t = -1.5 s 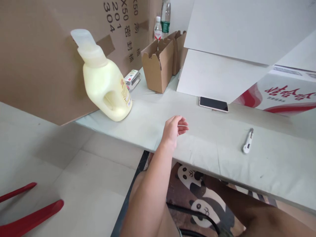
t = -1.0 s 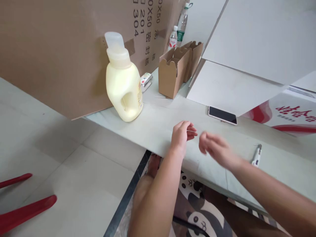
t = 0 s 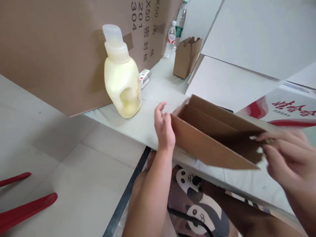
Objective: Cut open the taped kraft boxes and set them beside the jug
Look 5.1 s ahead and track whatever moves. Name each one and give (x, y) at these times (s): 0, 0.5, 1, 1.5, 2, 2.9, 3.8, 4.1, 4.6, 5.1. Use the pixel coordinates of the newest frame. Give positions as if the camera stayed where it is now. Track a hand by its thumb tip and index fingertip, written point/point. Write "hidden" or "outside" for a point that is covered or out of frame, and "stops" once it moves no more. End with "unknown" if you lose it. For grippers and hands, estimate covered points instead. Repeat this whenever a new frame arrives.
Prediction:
small kraft cardboard box: (215, 135) (262, 152) (251, 152) (229, 132) (256, 134) (251, 152) (262, 150) (261, 149) (261, 147) (261, 150)
white utility knife: (254, 150) (254, 150) (254, 150) (254, 150) (254, 150) (256, 147) outside (308, 183) (293, 180) (274, 165)
left hand: (168, 110)/(170, 106) (244, 132)/(231, 136) (234, 129)/(229, 124) (210, 123)/(202, 118) (230, 137)/(218, 148) (258, 157)/(252, 144) (272, 164)/(264, 150) (271, 163)/(265, 151) (274, 163)/(265, 151) (267, 161)/(256, 148)
right hand: (258, 143)/(261, 158) (285, 162)/(306, 155) (303, 180)/(288, 169) (268, 167)/(247, 153) (296, 189)/(290, 163) (251, 160)/(249, 156) outside outside (305, 180)/(295, 176) unknown

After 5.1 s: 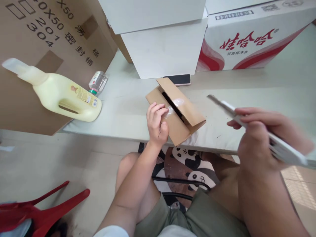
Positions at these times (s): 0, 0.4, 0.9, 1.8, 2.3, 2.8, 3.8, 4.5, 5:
small kraft cardboard box: (176, 112) (163, 115) (168, 105) (177, 115) (161, 125) (172, 120) outside (305, 47) (305, 47)
small kraft cardboard box: (122, 48) (122, 48) (122, 48) (122, 48) (122, 48) (122, 48) (122, 48) (122, 48) (126, 60)
white utility knife: (209, 119) (217, 113) (222, 114) stops
left hand: (165, 122)/(169, 112) (152, 118)/(154, 112) (147, 110)/(143, 109) (149, 111)/(148, 109) (140, 109)/(140, 111) (145, 112)/(143, 110) (141, 108)/(144, 108) (127, 107)/(128, 112) (127, 109)/(126, 114)

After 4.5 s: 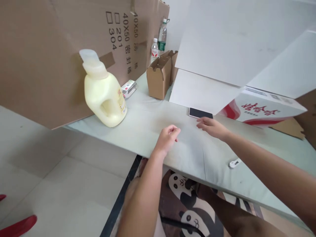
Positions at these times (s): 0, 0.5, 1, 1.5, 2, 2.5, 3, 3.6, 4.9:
small kraft cardboard box: (159, 76) (160, 81) (184, 120) (198, 147) (193, 145) (199, 146) (197, 146) (190, 132) (185, 151)
left hand: (181, 129)/(179, 134) (172, 129)/(170, 134) (141, 122)/(141, 120) (192, 127)/(190, 130) (199, 132)/(193, 142) (220, 150)/(198, 151) (219, 139)/(200, 137) (193, 126)/(191, 123) (214, 138)/(209, 130)
right hand: (197, 126)/(197, 123) (154, 79)/(156, 85) (201, 122)/(202, 132) (254, 159)/(248, 158) (263, 171)/(270, 158) (270, 167)/(281, 156) (272, 170)/(268, 171) (265, 164)/(253, 148) (244, 158)/(240, 152)

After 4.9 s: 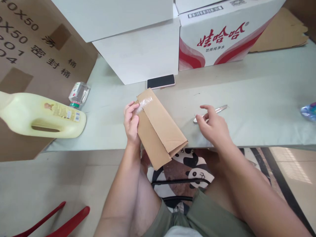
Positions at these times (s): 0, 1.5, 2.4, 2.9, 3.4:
small kraft cardboard box: (159, 129) (169, 126) (169, 127) (171, 126) (162, 112)
white utility knife: (211, 114) (178, 119) (177, 122) (214, 105) (197, 104)
left hand: (137, 115)/(139, 107) (151, 119)/(146, 111) (149, 119)/(146, 111) (144, 119)/(142, 110) (133, 112)/(133, 109)
right hand: (196, 117)/(197, 110) (177, 121)/(168, 118) (181, 125)/(170, 122) (222, 116)/(204, 107) (197, 118)/(190, 117)

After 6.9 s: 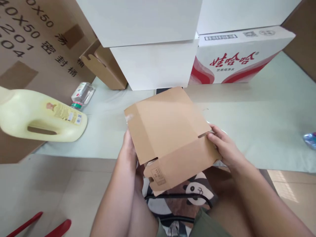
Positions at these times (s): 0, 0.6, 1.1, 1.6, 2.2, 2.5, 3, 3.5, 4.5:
small kraft cardboard box: (170, 138) (165, 123) outside (284, 58) stops
small kraft cardboard box: (105, 66) (105, 66) (105, 66) (105, 66) (105, 66) (105, 66) (95, 62) (168, 146) (199, 141)
left hand: (135, 118)/(147, 125) (133, 116)/(132, 114) (141, 127)/(145, 128) (161, 143)/(158, 151) (161, 144)/(160, 149) (119, 99)/(121, 95) (106, 81)/(101, 82) (170, 175)/(162, 174) (167, 117)/(168, 111)
right hand: (206, 132)/(202, 126) (201, 141)/(199, 143) outside (284, 111)/(288, 107) (223, 140)/(223, 132) (220, 140)/(221, 135) (222, 138)/(222, 134) (227, 142)/(226, 132) (226, 149)/(233, 134)

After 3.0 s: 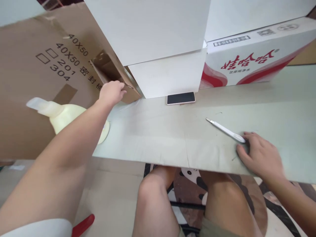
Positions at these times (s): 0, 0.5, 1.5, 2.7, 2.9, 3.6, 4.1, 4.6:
small kraft cardboard box: (116, 78) (180, 150) (211, 146) (191, 154) (212, 157) (214, 142) (201, 141) (208, 136)
white utility knife: (227, 131) (227, 131) (227, 131) (227, 131) (227, 131) (227, 131) (224, 126) (284, 140)
left hand: (124, 92)/(120, 93) (182, 177)/(175, 176) (177, 123)/(179, 117) (163, 131)/(160, 126) unknown
right hand: (239, 143)/(240, 138) (245, 147)/(244, 137) (242, 155)/(249, 139) (234, 149)/(214, 144) (268, 163)/(231, 137) (233, 156)/(221, 150) (231, 142)/(227, 131) (270, 145)/(268, 134)

